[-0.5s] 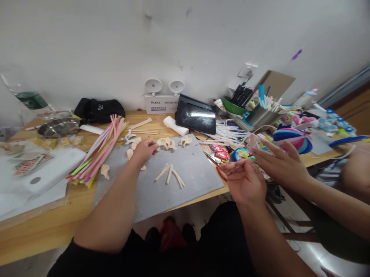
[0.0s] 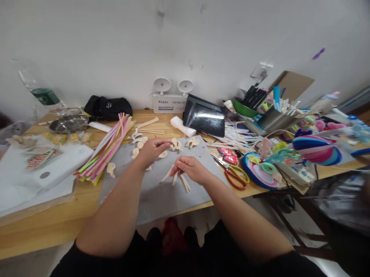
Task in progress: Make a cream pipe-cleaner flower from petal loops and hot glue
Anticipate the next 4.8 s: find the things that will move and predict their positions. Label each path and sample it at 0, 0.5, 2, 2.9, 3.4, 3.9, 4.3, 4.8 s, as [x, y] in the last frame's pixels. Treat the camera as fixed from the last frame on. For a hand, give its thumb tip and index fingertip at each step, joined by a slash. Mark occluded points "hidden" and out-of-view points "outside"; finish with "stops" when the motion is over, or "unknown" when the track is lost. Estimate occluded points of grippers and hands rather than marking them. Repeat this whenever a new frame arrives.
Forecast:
thin white floral wires: [178, 154] [165, 137] [175, 156] [169, 153] [169, 139] [161, 130] [159, 131] [156, 128]
right hand: [175, 162]/[176, 172] [162, 156]/[161, 158] [171, 153]/[168, 155] [168, 150]/[171, 152] [168, 150]/[168, 153] [165, 156]/[165, 158] stops

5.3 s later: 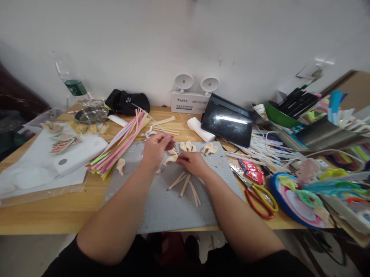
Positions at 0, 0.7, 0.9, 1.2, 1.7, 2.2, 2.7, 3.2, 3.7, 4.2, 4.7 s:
thin white floral wires: [165, 137] [171, 123] [180, 124] [188, 127] [196, 135] [215, 132] [195, 145] [178, 149] [185, 165] [190, 195] [183, 263]
left hand: [172, 136]/[172, 139] [187, 148]/[185, 148] [186, 147]/[186, 148] [187, 152]/[186, 158] [193, 160]/[190, 164] [189, 152]/[188, 153] [182, 142]/[179, 143] [162, 128]/[159, 134] [172, 141]/[168, 146] [177, 157]/[173, 160] [176, 245]/[171, 242]
right hand: [177, 161]/[177, 163] [183, 155]/[184, 160] [180, 155]/[181, 159] [189, 148]/[187, 147] [192, 146]/[192, 146] [204, 139]/[207, 142] [199, 145]/[200, 147] [191, 159]/[185, 159] [186, 169]/[185, 167] [191, 193]/[193, 194] [200, 264]/[199, 276]

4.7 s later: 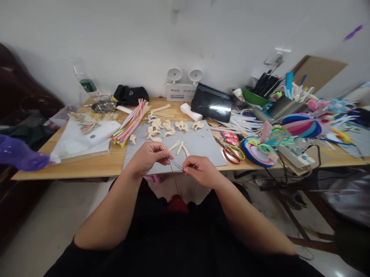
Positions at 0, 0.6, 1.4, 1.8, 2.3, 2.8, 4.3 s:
thin white floral wires: [176, 165] [182, 187] [186, 182] [187, 180] [186, 179] [185, 177] [161, 176]
left hand: [171, 152]/[170, 156] [181, 170]/[177, 174] [186, 159]/[179, 164] [189, 159]/[185, 164] [187, 158]/[184, 163] [185, 157]/[183, 162] [164, 164]/[167, 168]
right hand: [186, 168]/[185, 172] [191, 198]/[192, 197] [186, 186]/[191, 187] [184, 182]/[189, 181] [185, 181]/[189, 181] [186, 179]/[187, 180] [161, 171]/[158, 177]

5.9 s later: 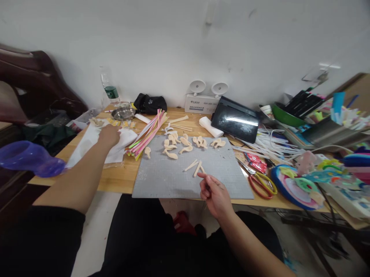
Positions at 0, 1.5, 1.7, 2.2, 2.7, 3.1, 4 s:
thin white floral wires: hidden [176, 161] [171, 164] [168, 168] [170, 164] [177, 165] [186, 161]
pipe-cleaner hot-air balloon ornament with arch and blue base: [321, 177] [321, 177] [321, 177] [321, 177] [321, 177] [321, 177] [332, 176]
left hand: [125, 129]/[124, 128] [186, 136]/[184, 139] [183, 133]/[181, 137] [181, 139]/[179, 142] [181, 139]/[179, 142] [181, 134]/[182, 136] [188, 134]/[191, 136]
right hand: [206, 176]/[199, 175] [191, 204]/[186, 198] [196, 178]/[190, 175] [186, 150]/[183, 146] [186, 150]/[183, 149] [187, 149]/[185, 149] [308, 188]/[335, 190]

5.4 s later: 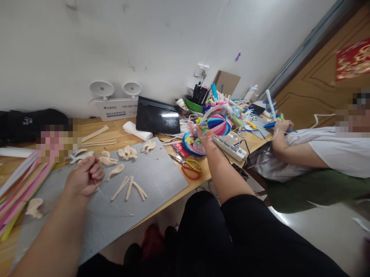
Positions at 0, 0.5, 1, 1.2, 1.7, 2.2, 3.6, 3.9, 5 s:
thin white floral wires: [103, 195] [104, 196] [105, 198] [104, 197] [93, 192] [97, 191] [96, 191] [99, 191] [103, 206]
pipe-cleaner hot-air balloon ornament with arch and blue base: [205, 129] [208, 117] [149, 69] [99, 66] [56, 88] [57, 93] [62, 99] [68, 107] [67, 104]
left hand: [98, 159]/[99, 161] [97, 159]/[96, 161] [95, 156]/[94, 162] [93, 157]/[95, 163] [83, 158]/[89, 165] [77, 163]/[82, 168] [74, 164]/[79, 169] [75, 162]/[79, 168] [88, 163]/[90, 162]
right hand: [195, 128]/[194, 128] [195, 107]/[192, 115] [121, 61]/[127, 77] [65, 68]/[80, 82] [43, 111]/[49, 112] [36, 108]/[43, 111] [85, 131]/[74, 132] [84, 137]/[69, 132] unknown

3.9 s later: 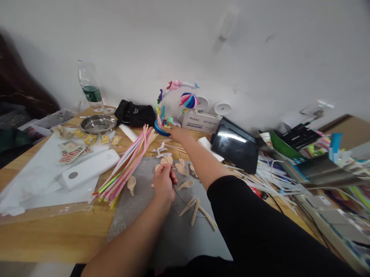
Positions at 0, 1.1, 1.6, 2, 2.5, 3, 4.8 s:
thin white floral wires: [183, 202] [176, 216] [170, 215] [170, 215] [173, 215] [173, 211] [174, 209]
left hand: [172, 163]/[171, 168] [180, 168]/[184, 169] [189, 176]/[190, 179] [190, 175]/[189, 178] [191, 173]/[191, 177] [189, 172]/[191, 176] [189, 169]/[189, 173]

